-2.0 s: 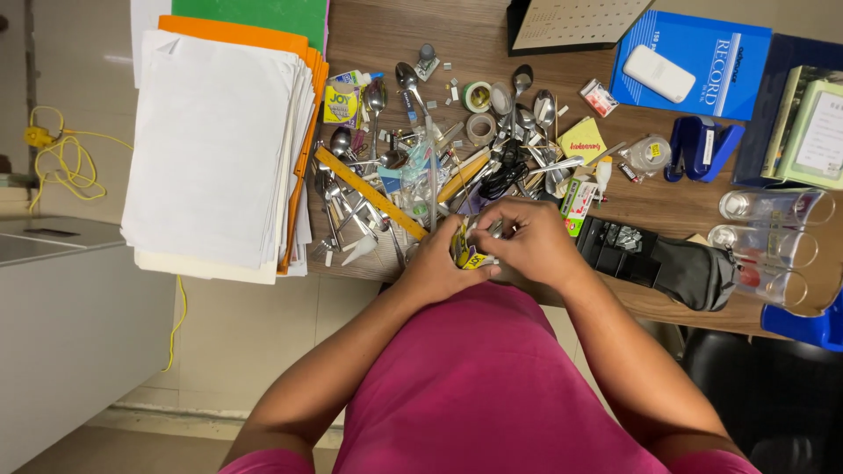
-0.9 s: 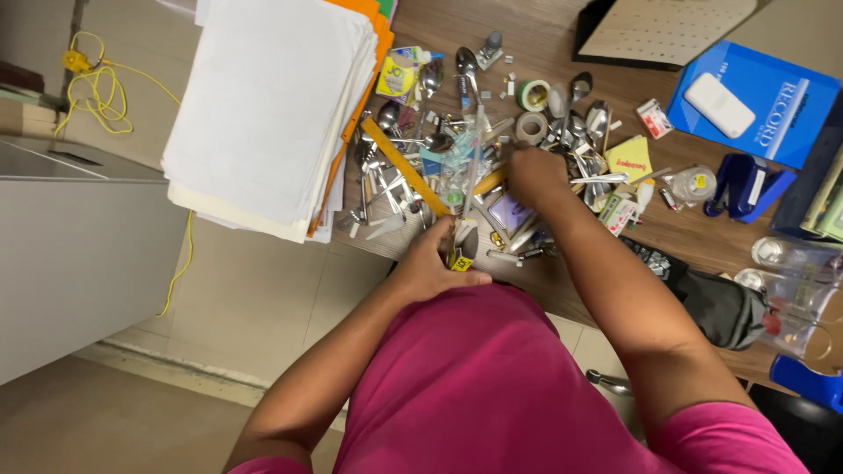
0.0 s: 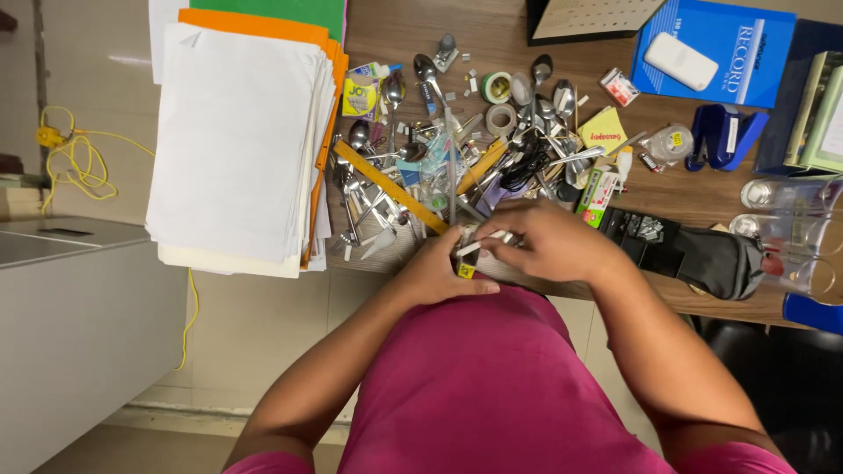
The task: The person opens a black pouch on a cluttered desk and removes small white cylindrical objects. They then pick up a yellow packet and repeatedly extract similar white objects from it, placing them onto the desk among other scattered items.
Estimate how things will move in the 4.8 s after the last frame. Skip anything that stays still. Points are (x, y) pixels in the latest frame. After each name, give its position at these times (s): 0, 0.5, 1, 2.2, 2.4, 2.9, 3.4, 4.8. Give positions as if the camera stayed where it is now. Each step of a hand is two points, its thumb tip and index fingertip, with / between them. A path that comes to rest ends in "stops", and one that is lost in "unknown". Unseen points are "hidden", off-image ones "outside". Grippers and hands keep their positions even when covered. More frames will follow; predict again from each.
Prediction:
open yellow JOY chalk box: (466, 259) (519, 273) (553, 294) (439, 280) (410, 283) (398, 277) (398, 264) (395, 241)
white chalk stick: (479, 244) (534, 254) (555, 275) hidden hidden hidden hidden hidden
left hand: (492, 290)/(481, 239) (552, 303)/(527, 237) (591, 327)/(564, 276) (468, 304)/(454, 270) (437, 304)/(420, 275) (426, 295)/(411, 267) (425, 282)/(409, 254) (419, 255)/(380, 217)
right hand: (497, 251)/(480, 239) (541, 263)/(532, 248) (571, 267)/(553, 260) (463, 227)/(458, 226) (433, 212)/(427, 205) (407, 187)/(393, 174) (416, 184)/(409, 170) (452, 228)/(453, 220)

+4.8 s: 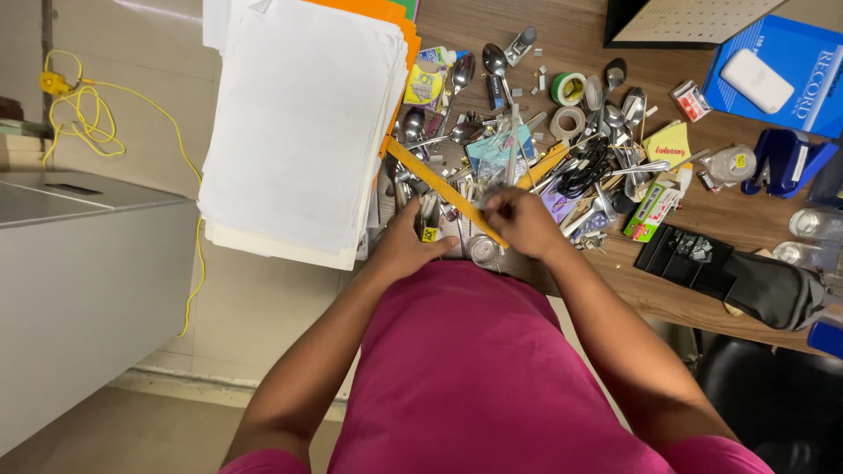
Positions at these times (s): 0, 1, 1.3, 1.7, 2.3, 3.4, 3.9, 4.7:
open yellow JOY chalk box: (429, 224) (431, 228) (430, 229) (441, 233) (439, 237) (446, 238) (447, 243) (447, 248)
orange ruler: (445, 191) (436, 194) (456, 173) (452, 185) stops
white chalk stick: hidden hidden hidden hidden (494, 213) (455, 227) (454, 227) (444, 226)
left hand: (455, 242)/(415, 197) (455, 246)/(419, 198) (455, 248)/(426, 202) (466, 252)/(436, 201) (465, 263)/(458, 223) (470, 261)/(455, 223) (473, 262)/(450, 212) (473, 267)/(451, 212)
right hand: (489, 218)/(491, 209) (479, 209)/(482, 189) (488, 190)/(498, 180) (472, 224)/(489, 224) (492, 226)/(491, 216) (477, 237)/(458, 212) (475, 232)/(471, 219) (459, 234)/(455, 223)

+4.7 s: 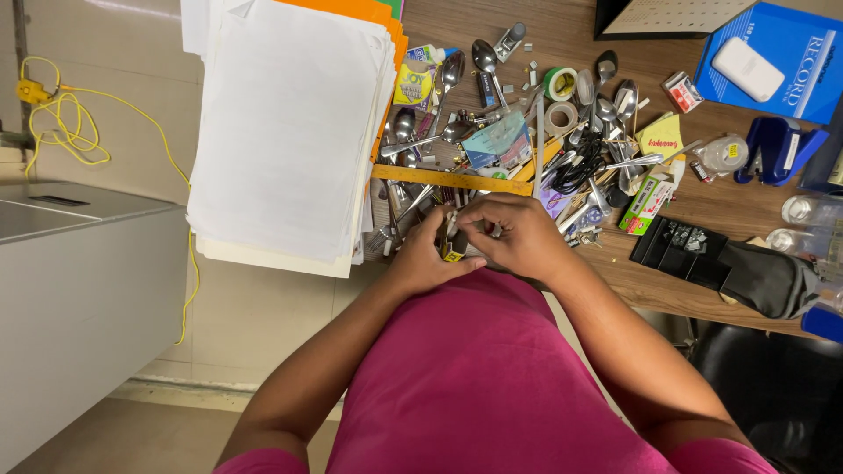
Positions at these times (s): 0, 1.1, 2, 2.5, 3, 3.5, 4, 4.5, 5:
open yellow JOY chalk box: (453, 245) (432, 234) (449, 242) (455, 245) (455, 246) (453, 244) stops
left hand: (481, 265)/(456, 208) (460, 251)/(432, 216) (475, 267)/(451, 216) (479, 271)/(458, 223) (480, 273)/(460, 226) (479, 267)/(458, 223) (481, 262)/(460, 224) (479, 265)/(462, 227) (474, 257)/(459, 224)
right hand: (467, 232)/(463, 221) (464, 219)/(480, 219) (504, 236)/(503, 226) (473, 239)/(481, 229) (478, 243)/(476, 231) (473, 240)/(468, 223) (477, 232)/(464, 221) (473, 221)/(464, 213) (481, 230)/(461, 218)

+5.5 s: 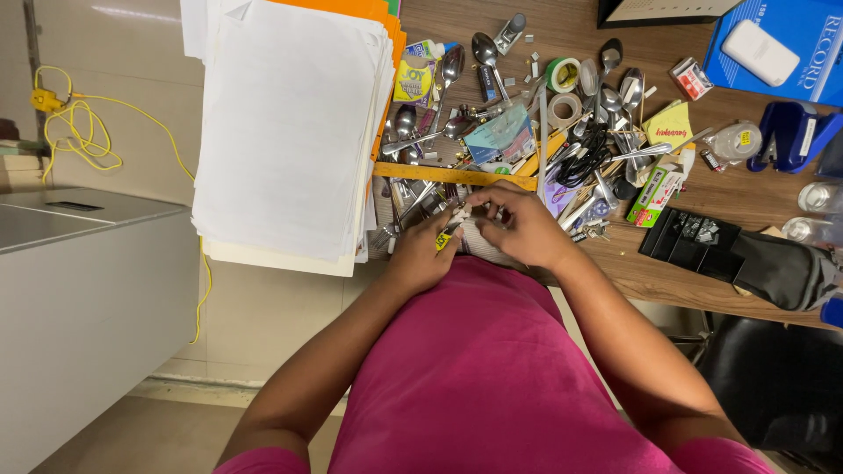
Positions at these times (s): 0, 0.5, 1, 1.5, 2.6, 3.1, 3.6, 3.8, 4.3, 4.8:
orange ruler: (456, 176) (456, 176) (456, 176) (464, 169) (545, 125) (543, 71) (506, 80) (530, 77) stops
yellow JOY chalk packet: (414, 80) (414, 80) (414, 80) (414, 80) (414, 80) (414, 80) (414, 80) (414, 80) (414, 80) (437, 74)
left hand: (461, 233)/(452, 204) (444, 256)/(451, 225) (430, 254)/(439, 227) (436, 252)/(440, 226) (436, 245)/(436, 224) (441, 243)/(440, 225) (439, 243)/(437, 224) (440, 242)/(439, 219) (446, 235)/(442, 211) (450, 236)/(446, 210)
right hand: (483, 226)/(468, 202) (482, 241)/(480, 224) (473, 203)/(483, 197) (509, 192)/(516, 169) (542, 144)/(539, 145) (538, 124)/(533, 130) (482, 124)/(508, 110) (466, 115)/(470, 109) (463, 144)/(464, 129) (434, 94)/(450, 65)

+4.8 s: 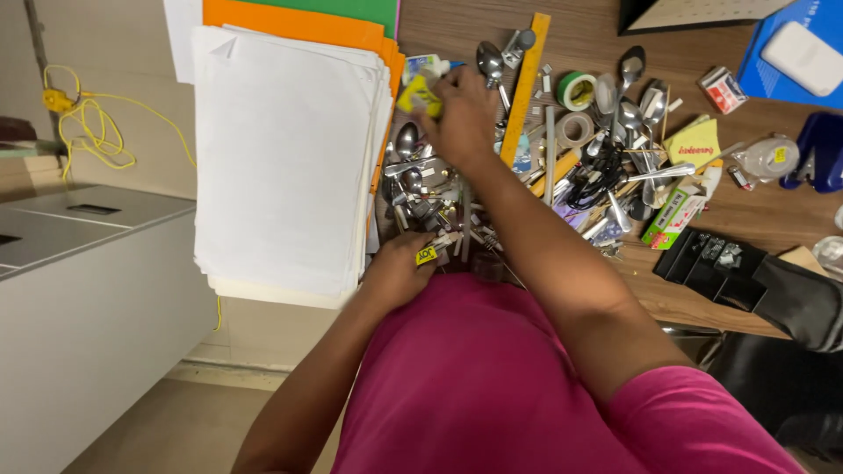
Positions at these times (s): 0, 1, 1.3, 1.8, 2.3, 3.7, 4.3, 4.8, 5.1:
open yellow JOY chalk box: (428, 253) (422, 257) (418, 261) (421, 257) (422, 252) (492, 316) (447, 324) (433, 304) (452, 301)
yellow JOY chalk packet: (420, 96) hidden hidden (479, 119) stops
white chalk stick: hidden hidden hidden hidden (447, 133) (511, 311) hidden hidden hidden
white chalk stick: hidden hidden hidden hidden hidden hidden hidden (496, 252) (477, 305)
left hand: (439, 263)/(434, 235) (428, 266)/(426, 236) (420, 269)/(425, 234) (433, 256)/(428, 235) (437, 253)/(433, 233) (497, 322)/(492, 293) (468, 318)/(462, 289) (442, 310)/(447, 279) (459, 309)/(469, 276)
right hand: (417, 118)/(433, 86) (430, 91)/(441, 63) (437, 104)/(447, 72) (441, 107)/(441, 87) (459, 145)/(455, 131) (521, 322)/(511, 316) (489, 215)/(487, 200) (515, 261)/(513, 250) (500, 316)/(491, 303)

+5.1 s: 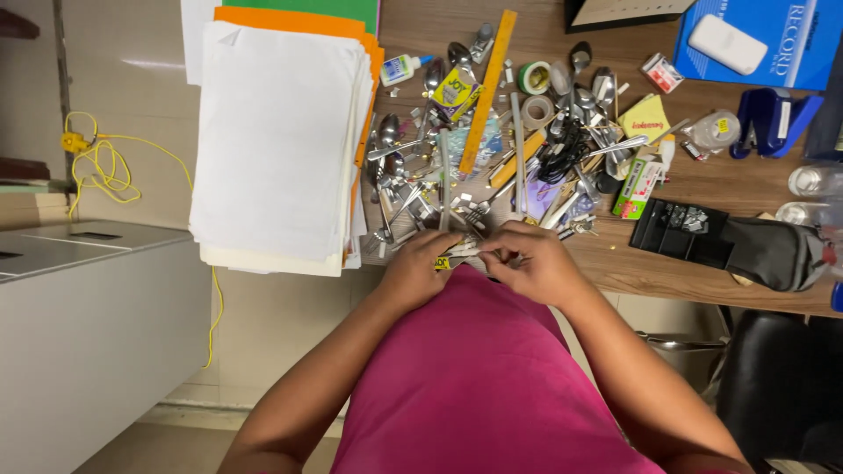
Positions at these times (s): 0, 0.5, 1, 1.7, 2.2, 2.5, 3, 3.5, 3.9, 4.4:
open yellow JOY chalk box: (444, 261) (476, 258) (482, 263) (439, 254) (417, 251) (415, 257) (420, 265) (465, 263) (474, 262) (460, 263)
white chalk stick: (468, 252) (497, 249) (503, 256) (448, 245) hidden hidden hidden hidden hidden hidden
white chalk stick: hidden hidden hidden hidden hidden hidden (486, 216) (485, 256) (492, 255) (474, 257)
left hand: (452, 268)/(459, 235) (480, 265)/(490, 229) (487, 270)/(493, 235) (444, 262)/(449, 236) (436, 255)/(426, 235) (423, 262)/(423, 234) (438, 264)/(438, 232) (476, 263)/(483, 227) (488, 262)/(486, 235) (469, 267)/(474, 231)
right hand: (489, 261)/(480, 248) (513, 260)/(506, 249) (519, 260)/(512, 248) (463, 247)/(458, 242) (497, 221)/(496, 214) (462, 218)/(466, 204) (495, 215)/(498, 210) (501, 265)/(504, 252) (506, 258)/(505, 253) (502, 274)/(482, 257)

